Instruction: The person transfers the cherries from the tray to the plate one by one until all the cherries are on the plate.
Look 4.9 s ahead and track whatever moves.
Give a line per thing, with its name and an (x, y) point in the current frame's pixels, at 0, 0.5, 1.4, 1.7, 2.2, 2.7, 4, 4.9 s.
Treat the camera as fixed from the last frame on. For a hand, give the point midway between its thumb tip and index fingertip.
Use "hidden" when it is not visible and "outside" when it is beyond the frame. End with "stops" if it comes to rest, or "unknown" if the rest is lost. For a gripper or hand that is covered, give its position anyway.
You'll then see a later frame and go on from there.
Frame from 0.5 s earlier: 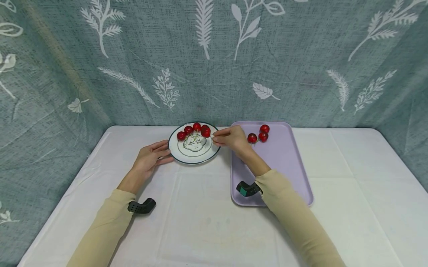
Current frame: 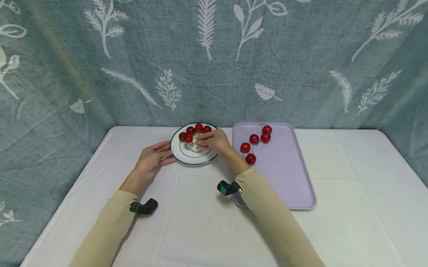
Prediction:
red cherry: (189, 138) (177, 143) stops
red cherry: (245, 148) (245, 148) (245, 148) (245, 148) (245, 148) (245, 148) (239, 145) (235, 133)
right hand: (189, 140) (181, 144) (181, 138) (194, 135) (217, 145) (236, 149) (232, 153) (231, 140)

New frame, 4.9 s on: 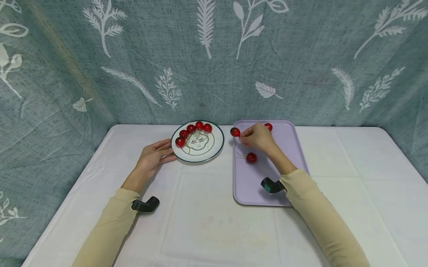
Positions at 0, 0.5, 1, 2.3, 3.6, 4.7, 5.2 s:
red cherry: (235, 132) (218, 129) (200, 133) (194, 134) stops
right hand: (231, 139) (215, 137) (197, 140) (189, 140) (203, 140) (228, 155) (229, 147)

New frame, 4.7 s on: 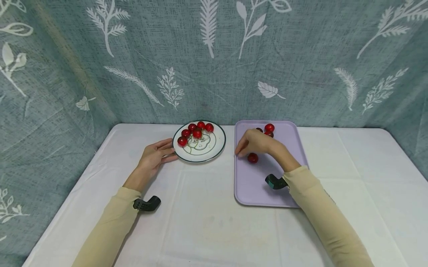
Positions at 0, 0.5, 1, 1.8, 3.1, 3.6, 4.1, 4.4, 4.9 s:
red cherry: (253, 158) (249, 157) (231, 148) (196, 141) (183, 150) (194, 152) stops
right hand: (229, 154) (231, 147) (226, 138) (197, 134) (187, 145) (194, 139) (221, 134) (239, 137) (257, 140)

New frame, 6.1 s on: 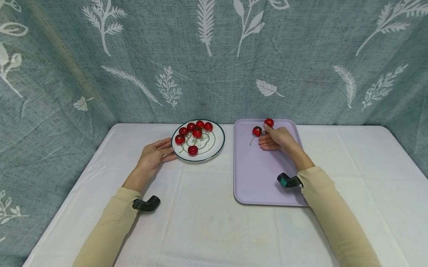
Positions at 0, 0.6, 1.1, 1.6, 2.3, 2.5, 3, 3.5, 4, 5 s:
red cherry: (270, 131) (270, 131) (269, 138) (254, 133) (217, 131) (205, 133) (191, 136) (188, 138) stops
right hand: (251, 133) (248, 137) (265, 138) (254, 132) (218, 134) (207, 135) (193, 137) (191, 141) (192, 140) (241, 126)

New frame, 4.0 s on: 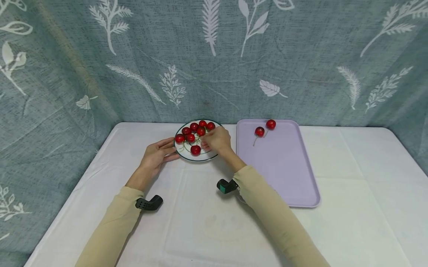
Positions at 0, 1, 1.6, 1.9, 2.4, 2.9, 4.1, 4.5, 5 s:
red cherry: (271, 125) (271, 125) (271, 125) (271, 127) (269, 125) (269, 126) (234, 117) (215, 124) (197, 136)
right hand: (195, 139) (244, 126) (261, 133) (258, 135) (258, 134) (260, 133) (232, 128) (215, 132) (199, 139)

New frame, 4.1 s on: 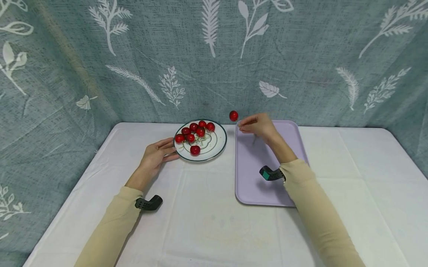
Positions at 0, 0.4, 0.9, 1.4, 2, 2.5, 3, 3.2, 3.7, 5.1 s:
red cherry: (233, 116) (215, 123) (198, 135) (187, 144) stops
right hand: (232, 126) (215, 131) (200, 138) (191, 140) (188, 141) (195, 137) (212, 129) (223, 128) (240, 137) (248, 139)

